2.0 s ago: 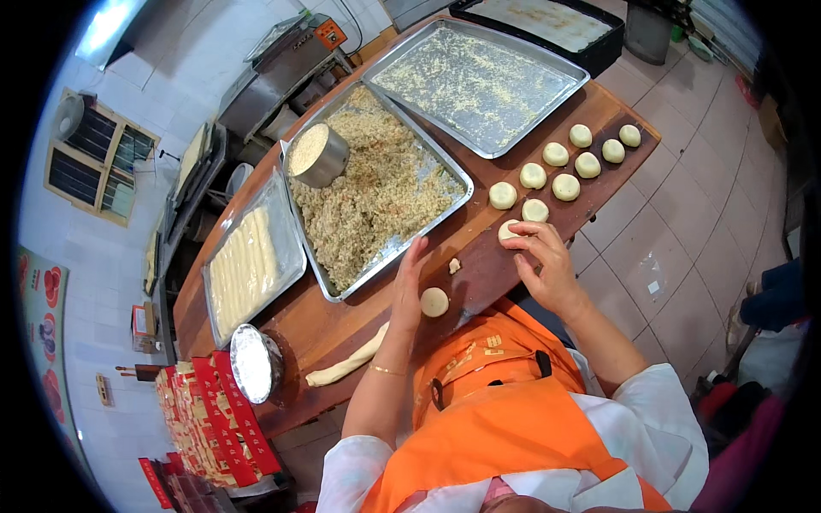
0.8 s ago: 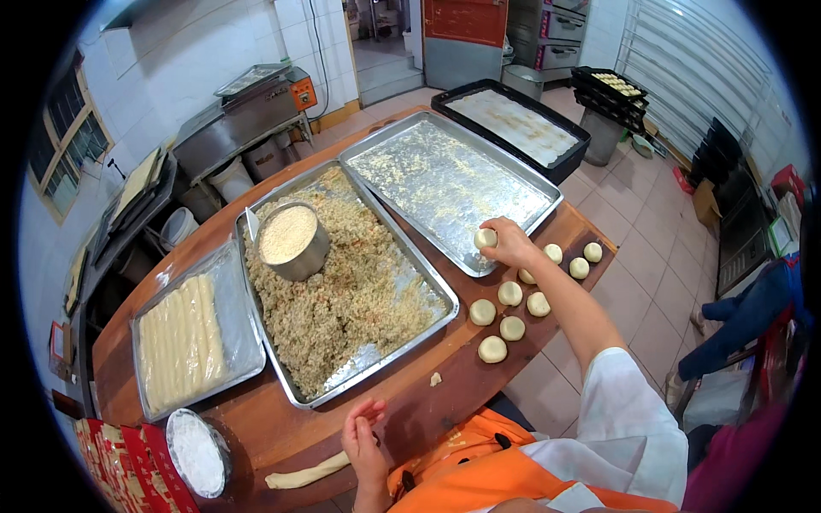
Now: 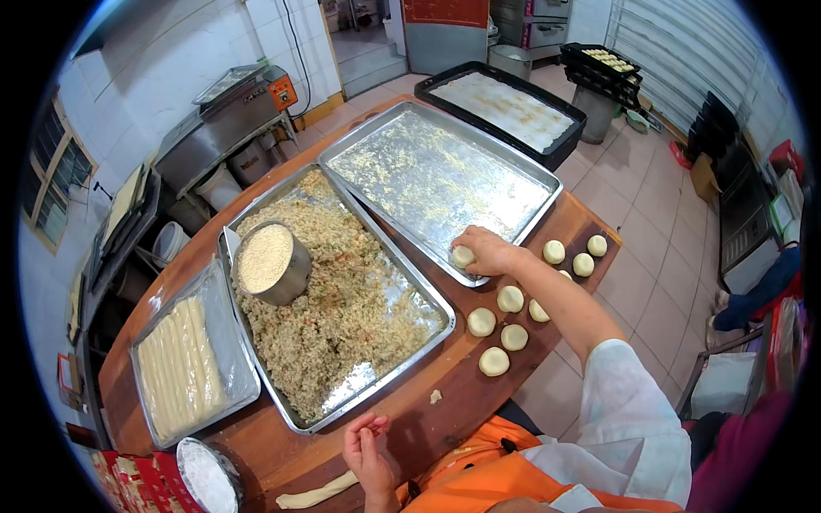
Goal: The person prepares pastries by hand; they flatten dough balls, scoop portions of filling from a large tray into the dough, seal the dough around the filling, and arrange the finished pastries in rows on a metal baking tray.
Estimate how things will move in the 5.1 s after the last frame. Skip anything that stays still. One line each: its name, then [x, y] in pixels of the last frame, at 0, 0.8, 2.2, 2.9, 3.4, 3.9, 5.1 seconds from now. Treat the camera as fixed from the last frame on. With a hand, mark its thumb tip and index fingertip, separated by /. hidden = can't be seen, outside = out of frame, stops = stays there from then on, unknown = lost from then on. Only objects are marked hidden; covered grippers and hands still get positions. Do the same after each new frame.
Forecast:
round filled pastry: [511, 299] [508, 300] [484, 231] [491, 223] [489, 230] stops
round filled pastry: [481, 322] [481, 322] [481, 322] [481, 322] [481, 322] [481, 322] [510, 209]
left hand: [362, 429]/[371, 416] [375, 428]/[381, 420] [366, 410]/[370, 402] [364, 408]/[371, 401] [366, 407]/[371, 399] [362, 412]/[368, 404] [364, 404]/[369, 406]
right hand: [467, 263]/[458, 244] [513, 306]/[500, 283] [492, 242]/[474, 223] [496, 232]/[484, 213] [495, 238]/[481, 222] [493, 321]/[486, 305] [520, 222]/[511, 204]

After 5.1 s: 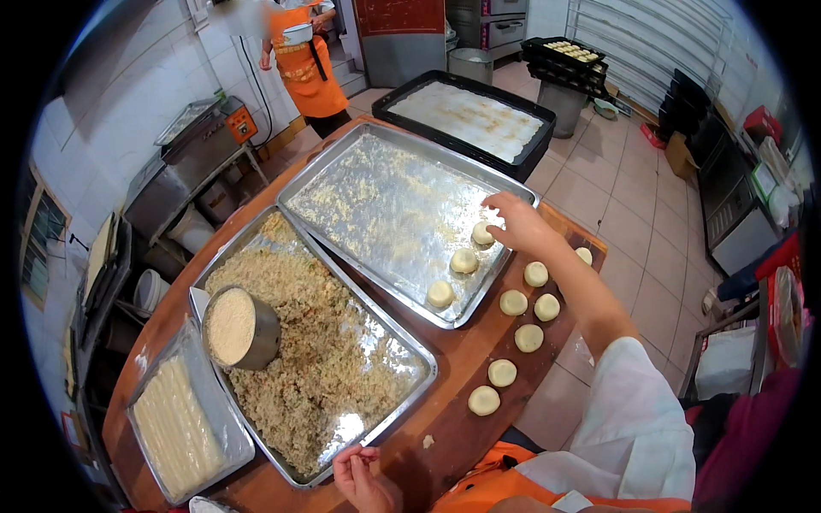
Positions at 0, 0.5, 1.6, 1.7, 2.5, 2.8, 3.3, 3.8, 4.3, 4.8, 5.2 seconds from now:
round filled pastry: [513, 303] [507, 302] [498, 209] stops
round filled pastry: [536, 273] [536, 273] [536, 273] [533, 272] [432, 248] [423, 257] [412, 268] [406, 265] stops
round filled pastry: [529, 337] [529, 337] [529, 337] [529, 337] [529, 337] [529, 337] [529, 337] [529, 337] [527, 336] [473, 265] [433, 242]
right hand: [496, 245]/[485, 227] [509, 314]/[499, 292] [535, 255]/[530, 245] [536, 277]/[528, 259] [436, 260]/[421, 242] [428, 263]/[414, 251] [418, 272]/[402, 266] [413, 259]/[400, 251] [531, 350]/[514, 327] [476, 283]/[461, 259] [437, 251]/[422, 237]

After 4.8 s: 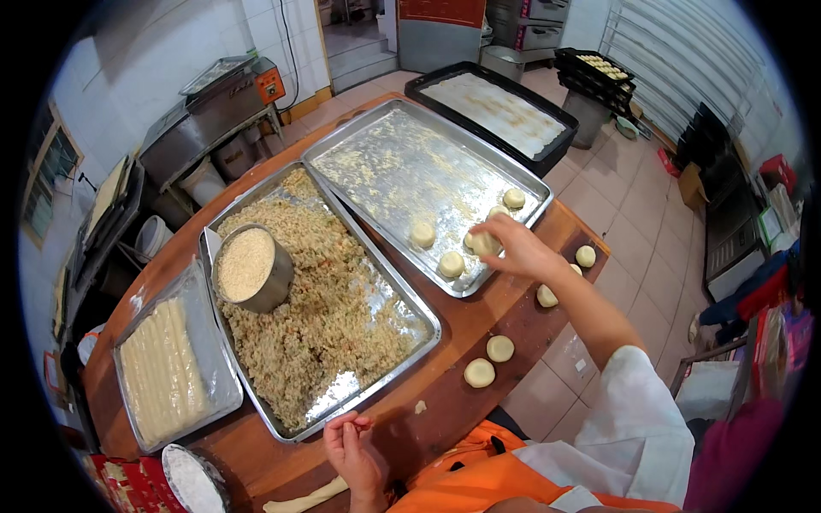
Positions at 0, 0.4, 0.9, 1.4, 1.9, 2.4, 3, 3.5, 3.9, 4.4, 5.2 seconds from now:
round filled pastry: [486, 242] [448, 219] stops
round filled pastry: [500, 348] [500, 348] [500, 348] [497, 350] [475, 200] [468, 206] [473, 201] stops
round filled pastry: [546, 295] [546, 295] [546, 295] [546, 295] [546, 295] [546, 295] [546, 295] [546, 295] [544, 296] [528, 225] [493, 178]
left hand: [345, 425]/[351, 418] [333, 419]/[337, 413] [334, 421]/[339, 414] [344, 429]/[348, 422] [348, 416]/[352, 412] [336, 402]/[345, 403] [339, 401]/[346, 403] [335, 404]/[344, 404] [345, 412]/[349, 407] [346, 404]/[361, 408] [344, 397]/[353, 398]
right hand: [486, 260]/[475, 236] [451, 229]/[438, 213] [493, 308]/[480, 295] [501, 359]/[487, 340] [478, 209]/[467, 196] [472, 211]/[461, 200] [478, 209]/[463, 199] [537, 238]/[534, 233] [541, 314]/[537, 285] [526, 237]/[524, 219] [515, 168]/[514, 161]

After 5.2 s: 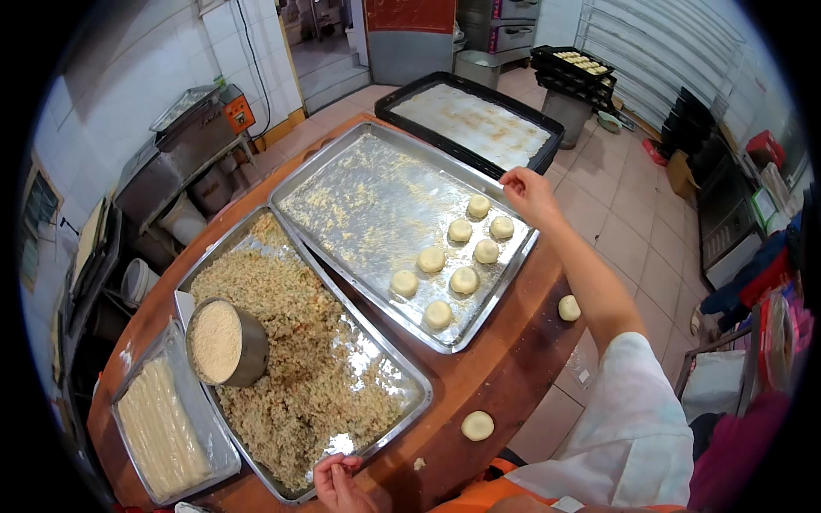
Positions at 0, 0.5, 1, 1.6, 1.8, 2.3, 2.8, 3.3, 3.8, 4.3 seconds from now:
round filled pastry: [570, 308] [570, 308] [570, 308] [512, 287] [417, 260] [370, 260] stops
round filled pastry: [477, 426] [477, 426] [477, 426] [477, 426] [477, 426] [477, 426] [477, 426] [474, 426] [422, 245] [395, 221]
left hand: [338, 464]/[348, 462] [339, 475]/[345, 469] [336, 474]/[345, 470] [342, 484]/[347, 478] [331, 484]/[334, 478] [318, 480]/[325, 477] [316, 485]/[323, 481] [334, 496]/[337, 489] [323, 482]/[326, 476] [317, 471]/[325, 467]
right hand: [503, 193]/[501, 184] [458, 239]/[453, 218] [560, 250]/[562, 241] [510, 300]/[507, 270] [421, 274]/[412, 247] [377, 266]/[364, 249] [416, 263]/[413, 253] [482, 439]/[465, 421] [420, 266]/[409, 239] [397, 234]/[387, 217]

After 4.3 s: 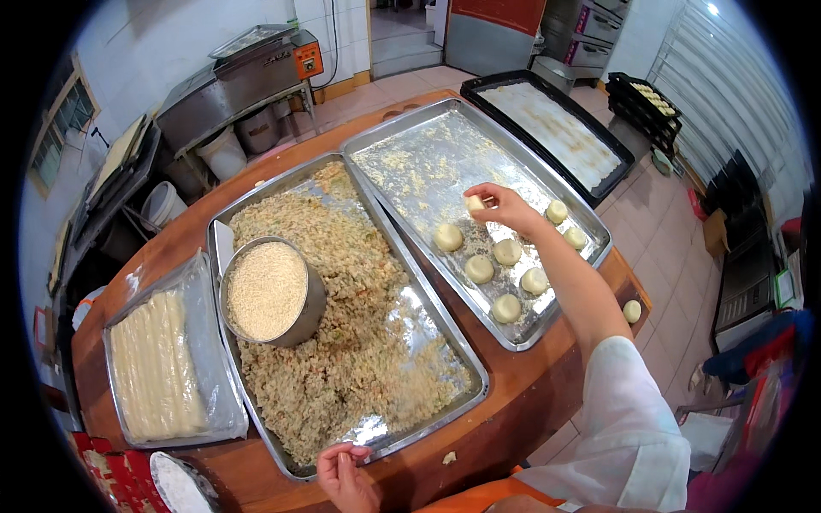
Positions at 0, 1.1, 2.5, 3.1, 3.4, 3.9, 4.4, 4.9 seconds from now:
round filled pastry: [631, 310] [631, 310] [618, 255] [512, 194] [506, 197] stops
left hand: [341, 451]/[349, 447] [342, 447]/[347, 442] [357, 453]/[362, 448] [345, 441]/[354, 439] [349, 437]/[356, 434] [352, 435]/[357, 430] [352, 439]/[356, 432] [330, 483]/[330, 477]
right hand: [476, 218]/[467, 198] [481, 230]/[470, 210] [607, 264]/[616, 243] [509, 208]/[504, 185] [505, 210]/[496, 189] [509, 206]/[500, 188] [507, 204]/[494, 183] [510, 270]/[494, 236]

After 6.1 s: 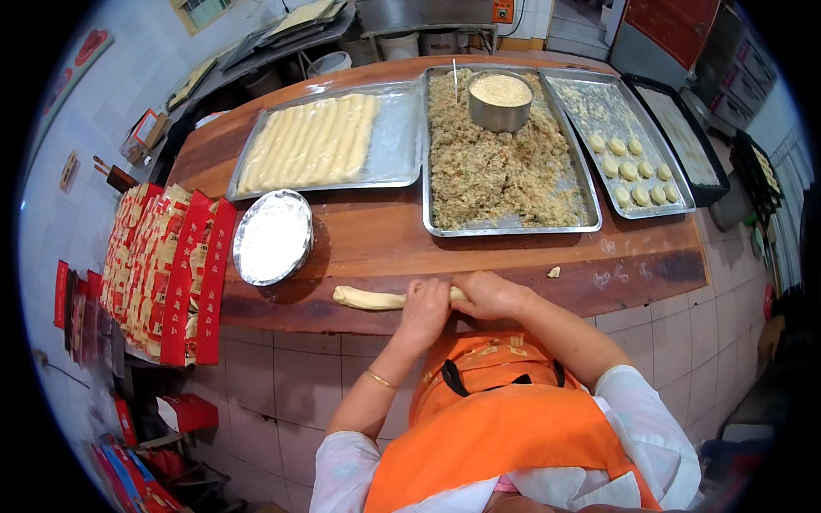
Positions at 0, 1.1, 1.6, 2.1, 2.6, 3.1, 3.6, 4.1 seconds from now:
long dough strip: [395, 301] [432, 294] [407, 296] [399, 297] stops
left hand: [446, 303]/[447, 291] [492, 291]/[493, 275] [482, 300]/[490, 279] [492, 305]/[497, 283] [512, 268]/[521, 247] [532, 271]/[547, 240] [531, 280]/[542, 253] [505, 298]/[507, 278]
right hand: [454, 304]/[457, 291] [508, 290]/[513, 274] [514, 299]/[508, 281] [552, 282]/[547, 276] [543, 264]/[540, 252] [580, 262]/[578, 248] [584, 285]/[582, 275] [552, 225]/[561, 221]

